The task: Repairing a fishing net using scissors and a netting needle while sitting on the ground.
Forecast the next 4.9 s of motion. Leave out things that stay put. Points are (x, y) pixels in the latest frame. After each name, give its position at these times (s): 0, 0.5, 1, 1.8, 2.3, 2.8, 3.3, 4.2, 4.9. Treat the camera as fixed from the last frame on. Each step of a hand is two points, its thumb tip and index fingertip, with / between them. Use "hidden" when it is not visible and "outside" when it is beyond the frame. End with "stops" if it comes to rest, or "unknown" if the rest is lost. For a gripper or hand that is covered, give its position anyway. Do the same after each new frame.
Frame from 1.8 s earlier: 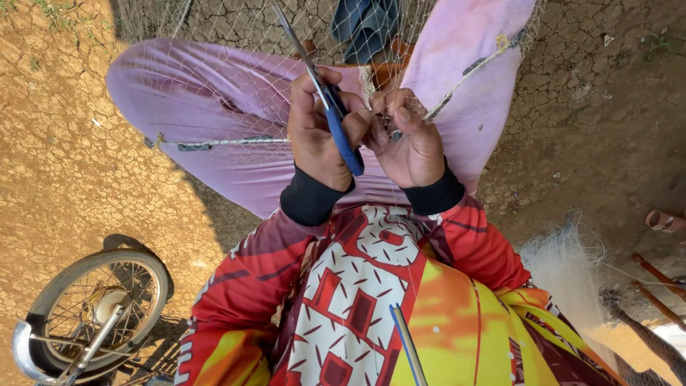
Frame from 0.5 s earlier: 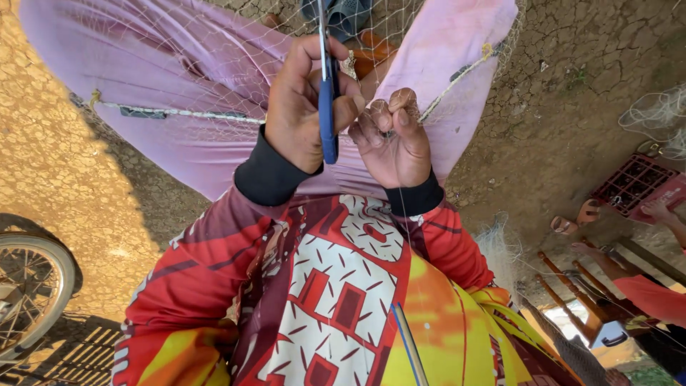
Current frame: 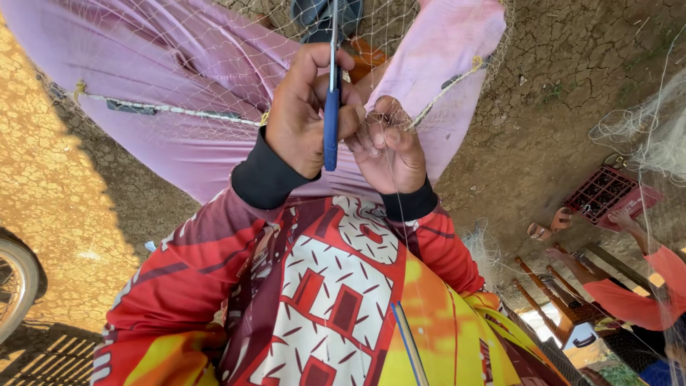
blue-handled scissors: (332, 86) (329, 214) (351, 172) (353, 172) (363, 168) (308, 194) (395, 107) (313, 135) (279, 213)
fishing net with weighted rope: (257, 70) (301, 74) (301, 73) (311, 75) (318, 75) (337, 76) (315, 66) (329, 79) (305, 60)
left hand: (351, 118)/(348, 66) (328, 255)/(351, 209) (357, 206)/(370, 169) (357, 205)/(370, 172) (356, 213)/(373, 183) (297, 226)/(310, 172) (408, 151)/(389, 91) (335, 154)/(305, 112) (267, 243)/(271, 189)
right hand: (392, 135)/(384, 105) (388, 124)/(397, 109) (389, 117)/(393, 106) (388, 121)/(396, 114) (389, 121)/(396, 111) (386, 119)/(388, 100) (390, 111)/(391, 104) (389, 124)/(388, 109) (476, 137)/(461, 119)

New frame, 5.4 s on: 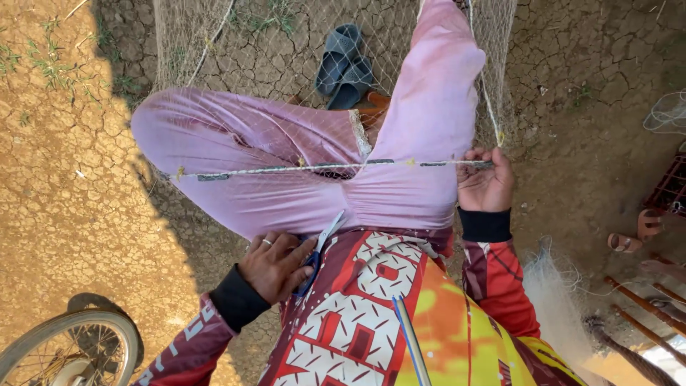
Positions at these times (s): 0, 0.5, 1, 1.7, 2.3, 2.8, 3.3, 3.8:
blue netting needle: (412, 343) (412, 343) (412, 343) (338, 210) (282, 111) (291, 113) (308, 112) (308, 109)
fishing net with weighted rope: (327, 107) (328, 112) (327, 106) (310, 96) (334, 102) (342, 106) (352, 103) (354, 104)
left hand: (314, 269)/(316, 239) (220, 189)/(217, 183) (201, 181)/(186, 166) (413, 371)/(421, 371) (293, 117)/(307, 101) (338, 121)/(338, 115) (359, 127)/(355, 119) (362, 125)/(364, 114)
right hand: (501, 148)/(490, 158) (472, 181)/(473, 172) (469, 168)/(473, 160) (387, 175)/(400, 154) (366, 172)/(365, 160) (380, 175)/(378, 166) (383, 180)/(382, 170) (387, 179)/(385, 170)

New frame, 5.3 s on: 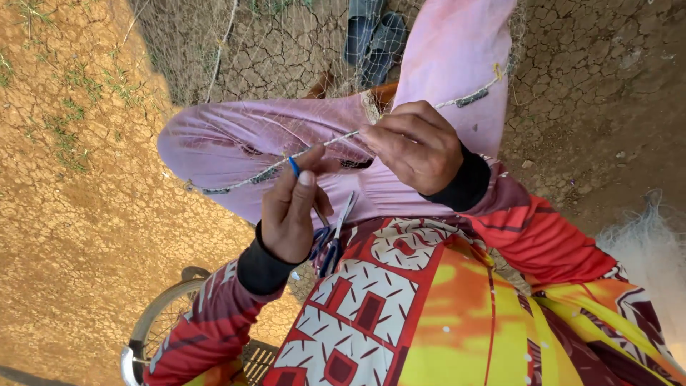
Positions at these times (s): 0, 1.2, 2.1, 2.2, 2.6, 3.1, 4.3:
blue netting needle: (309, 191) (344, 127) (353, 197) (353, 197) (353, 199) (348, 199) (266, 161)
fishing net with weighted rope: (332, 94) (304, 87) (321, 96) (322, 97) (334, 94) (337, 95) (314, 88)
left hand: (304, 175)/(322, 149) (341, 148)/(348, 124) (357, 198)/(368, 180) (354, 200)/(365, 182) (353, 202)/(364, 186) (347, 202)/(360, 185) (300, 154)/(296, 128)
right hand: (375, 139)/(362, 129) (365, 107)/(358, 119) (373, 134)/(358, 142) (375, 139)/(360, 144) (375, 153)/(364, 153) (379, 155)/(365, 160) (363, 127)/(384, 56)

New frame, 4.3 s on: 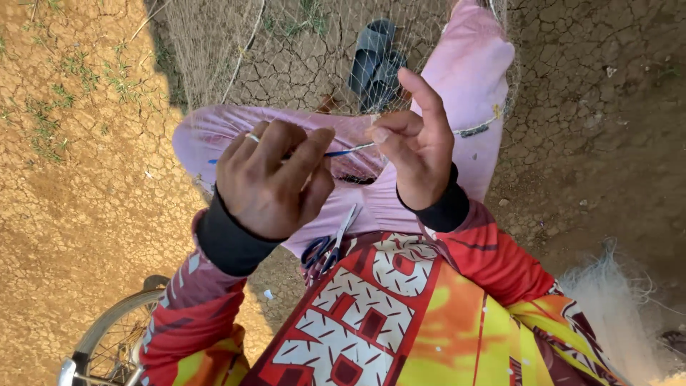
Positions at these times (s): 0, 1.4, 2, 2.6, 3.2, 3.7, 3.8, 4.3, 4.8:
blue netting needle: (289, 158) (325, 140) (331, 140) (342, 136) (186, 146) (332, 215) (324, 205) (285, 142) (300, 143)
fishing net with weighted rope: (334, 96) (309, 95) (295, 93) (288, 95) (307, 115) (306, 119) (306, 119) (316, 103) (322, 104)
left hand: (322, 156)/(324, 129) (349, 140)/(345, 126) (337, 142)/(337, 115) (333, 150)/(335, 120) (176, 159)/(188, 132) (329, 210)/(335, 210) (320, 199)/(327, 199) (326, 150)/(327, 129) (339, 153)/(341, 133)
right hand: (379, 138)/(407, 76) (395, 130)/(424, 66) (381, 123)/(392, 62) (355, 140)/(371, 75) (373, 132)/(366, 87) (357, 158)/(350, 162) (363, 161)/(361, 166) (384, 165)/(380, 167) (385, 166)/(381, 167)

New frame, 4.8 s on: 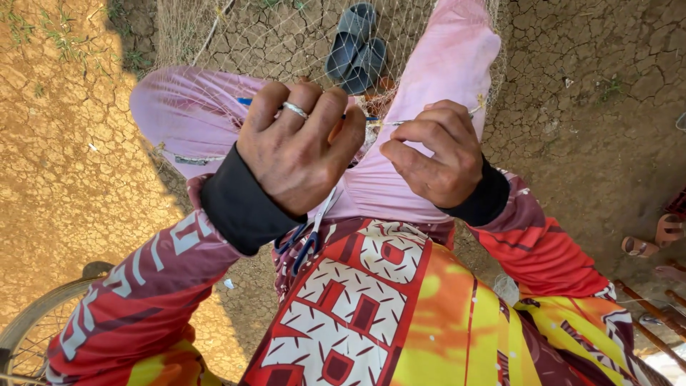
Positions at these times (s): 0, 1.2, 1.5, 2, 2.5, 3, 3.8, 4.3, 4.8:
blue netting needle: (309, 110) (291, 137) (324, 132) (285, 180) (355, 187) (350, 187) (369, 202) (301, 112) (360, 97)
fishing net with weighted rope: (327, 73) (310, 80) (304, 82) (313, 78) (322, 73) (331, 70) (326, 64) (321, 62) (310, 58)
left hand: (350, 125)/(356, 102) (321, 149)/(334, 125) (338, 133)/(346, 120) (296, 182)/(301, 169) (355, 191)/(364, 175) (348, 193)/(360, 177) (375, 208)/(385, 193) (323, 119)/(322, 90) (376, 119)/(373, 71)
right hand: (387, 146)/(385, 147) (390, 113)/(385, 120) (389, 114)/(381, 129) (366, 126)/(359, 124) (379, 138)/(364, 143) (386, 140)/(372, 145) (355, 145)/(387, 122) (379, 119)/(412, 49) (362, 118)/(413, 58)

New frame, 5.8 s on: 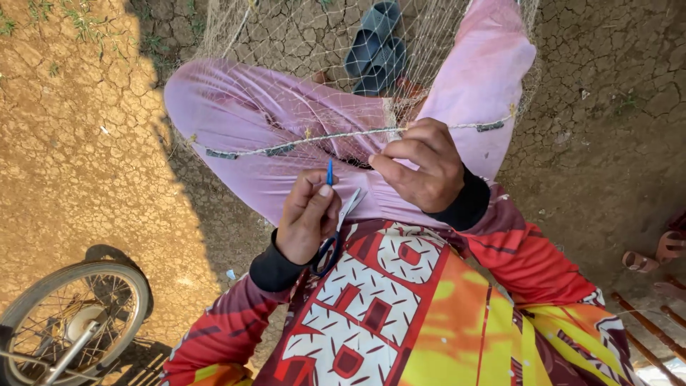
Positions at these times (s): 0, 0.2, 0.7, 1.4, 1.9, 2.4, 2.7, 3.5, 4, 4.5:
blue netting needle: (329, 184) (313, 163) (330, 139) (397, 240) (362, 261) (343, 140) (364, 147) (347, 194) (359, 201) (363, 210)
fishing net with weighted rope: (338, 94) (338, 102) (358, 95) (352, 86) (339, 83) (321, 91) (321, 92) (347, 91) (363, 91) (365, 88)
left hand: (322, 189)/(330, 181) (322, 166)/(331, 159) (368, 149)/(372, 128) (414, 260)/(426, 267) (371, 279)/(390, 267) (354, 144)/(361, 137) (374, 159)/(376, 127) (341, 194)/(351, 191) (353, 198)/(363, 200) (361, 212)/(370, 207)
right hand: (374, 155)/(370, 160) (390, 156)/(386, 160) (397, 170)/(397, 170) (386, 185)/(377, 173) (375, 139)/(378, 135) (406, 143)/(401, 152) (398, 137)/(391, 143) (399, 161)/(384, 163) (402, 167)/(388, 168) (402, 156)/(392, 154)

